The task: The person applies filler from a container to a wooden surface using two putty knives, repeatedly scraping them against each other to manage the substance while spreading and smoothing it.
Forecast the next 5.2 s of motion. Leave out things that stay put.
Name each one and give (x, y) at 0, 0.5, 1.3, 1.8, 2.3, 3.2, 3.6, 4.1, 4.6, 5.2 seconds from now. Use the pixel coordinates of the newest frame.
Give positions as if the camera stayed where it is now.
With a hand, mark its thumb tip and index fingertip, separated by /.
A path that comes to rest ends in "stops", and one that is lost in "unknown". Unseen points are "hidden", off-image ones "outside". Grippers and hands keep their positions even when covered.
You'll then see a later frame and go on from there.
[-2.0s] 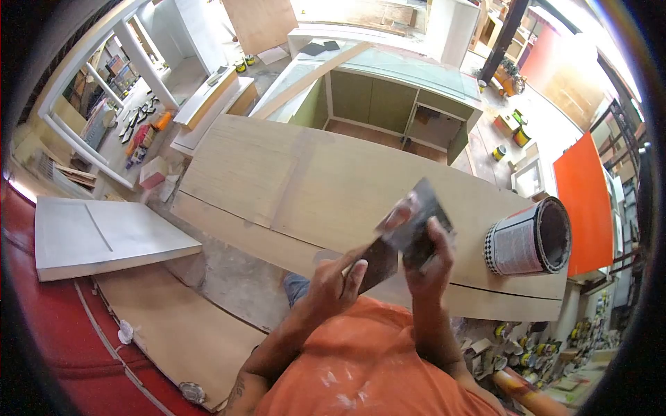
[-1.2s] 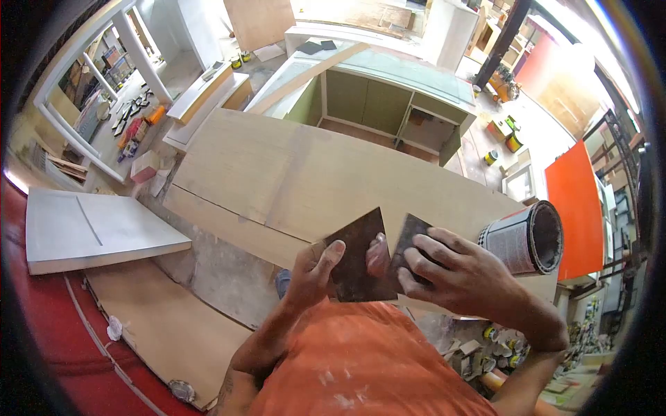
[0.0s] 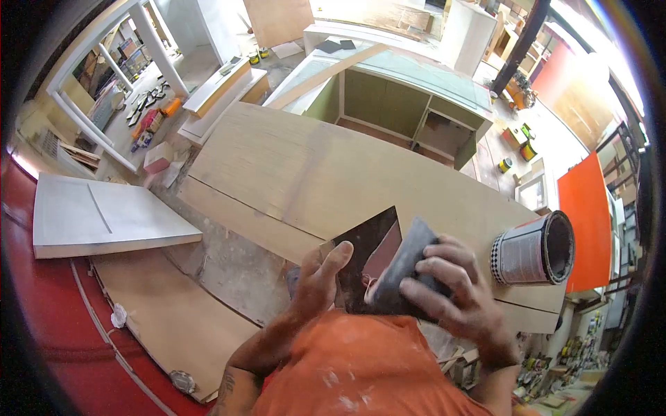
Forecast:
dark metal putty knife blade: (366, 256) (368, 255) (370, 252) (371, 254) (400, 259) (388, 242) (382, 239) (383, 258) (373, 267) (395, 296)
dark metal putty knife blade: (406, 268) (410, 243) (418, 243) (408, 238) (430, 216) (450, 250) (465, 232) (446, 222) (402, 257) (447, 259)
left hand: (350, 244)/(365, 242) (354, 238)/(371, 233) (355, 247)/(367, 247) (363, 244)/(370, 242) (366, 231)/(384, 224) (363, 223)/(381, 221) (351, 224)/(365, 217) (367, 254)/(368, 244) (352, 247)/(365, 239) (375, 276)/(394, 268)
right hand: (415, 302)/(407, 285) (437, 275)/(423, 260) (426, 282)/(415, 269) (426, 282)/(413, 265) (433, 233)/(435, 214) (456, 285)/(450, 275) (456, 249)/(463, 233) (451, 236)/(452, 222) (390, 271)/(400, 259) (439, 278)/(444, 264)

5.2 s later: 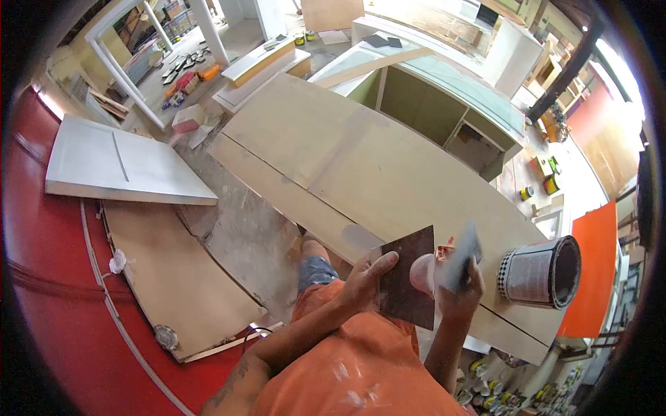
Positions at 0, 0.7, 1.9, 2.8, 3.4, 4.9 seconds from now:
dark metal putty knife blade: (407, 278) (372, 254) (279, 271) (253, 318) (268, 313) (302, 294)
dark metal putty knife blade: (460, 257) (422, 291) (379, 252) (288, 195) (305, 210) (317, 299)
left hand: (392, 252)/(410, 250) (341, 259)/(348, 251) (262, 283)/(269, 261) (257, 332)/(247, 313) (269, 328)/(260, 307) (276, 285)/(295, 272)
right hand: (449, 273)/(456, 262) (435, 298)/(438, 280) (388, 267)/(392, 248) (304, 186)/(289, 191) (323, 205)/(296, 204) (321, 319)/(308, 306)

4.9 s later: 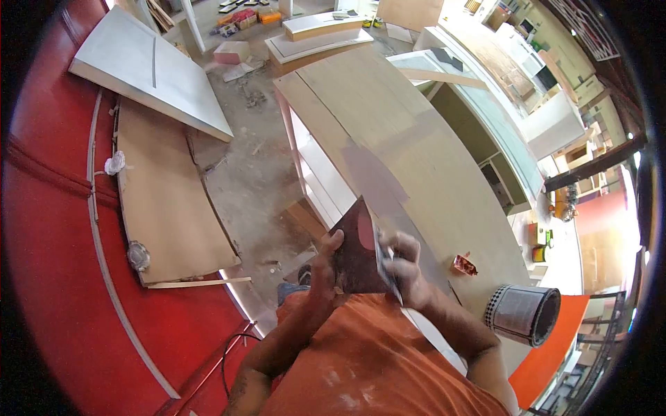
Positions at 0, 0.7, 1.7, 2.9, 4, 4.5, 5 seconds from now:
dark metal putty knife blade: (358, 253) (339, 277) (348, 259) (332, 277) (349, 259) (357, 289) (334, 275)
dark metal putty knife blade: (386, 260) (364, 155) (415, 213) (365, 182) (407, 212) (370, 181) (369, 183)
left hand: (335, 236)/(358, 229) (317, 264)/(329, 252) (330, 241)/(343, 232) (317, 265)/(328, 254) (330, 243)/(341, 231) (325, 275)/(340, 259) (314, 257)/(321, 244)
right hand: (377, 282)/(382, 264) (382, 162)/(367, 150) (435, 231)/(413, 221) (384, 185)/(358, 173) (421, 235)/(404, 219) (389, 195)/(368, 179) (376, 192)/(364, 177)

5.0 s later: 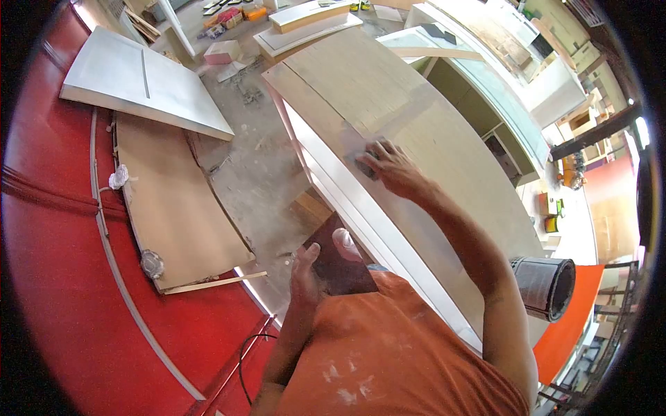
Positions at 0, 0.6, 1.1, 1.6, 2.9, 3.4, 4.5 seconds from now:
dark metal putty knife blade: (338, 260) (352, 242) (385, 242) (366, 226) (382, 261) (276, 264) (279, 250)
dark metal putty knife blade: (367, 163) (425, 219) (424, 205) (409, 232) (411, 282) (333, 106) (325, 113)
left hand: (316, 244)/(323, 230) (331, 225)/(343, 214) (357, 216)/(368, 205) (359, 232)/(360, 220) (372, 287)/(389, 278) (283, 274)/(276, 255) (286, 265)/(274, 245)
right hand: (375, 172)/(361, 157) (436, 229)/(417, 214) (425, 228)/(432, 209) (421, 235)/(417, 228) (408, 300)/(407, 284) (350, 116)/(337, 106) (343, 112)/(318, 108)

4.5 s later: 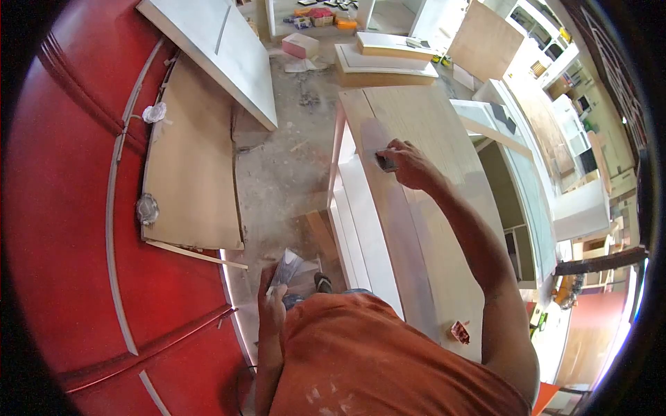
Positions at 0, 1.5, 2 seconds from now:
dark metal putty knife blade: (285, 271) (334, 301) (282, 294)
dark metal putty knife blade: (385, 161) (371, 116) (370, 150)
left hand: (285, 288)/(283, 265) (308, 293)/(320, 276) (252, 290)/(260, 274)
right hand: (402, 168)/(381, 154) (391, 126)/(367, 117) (394, 154)/(366, 147)

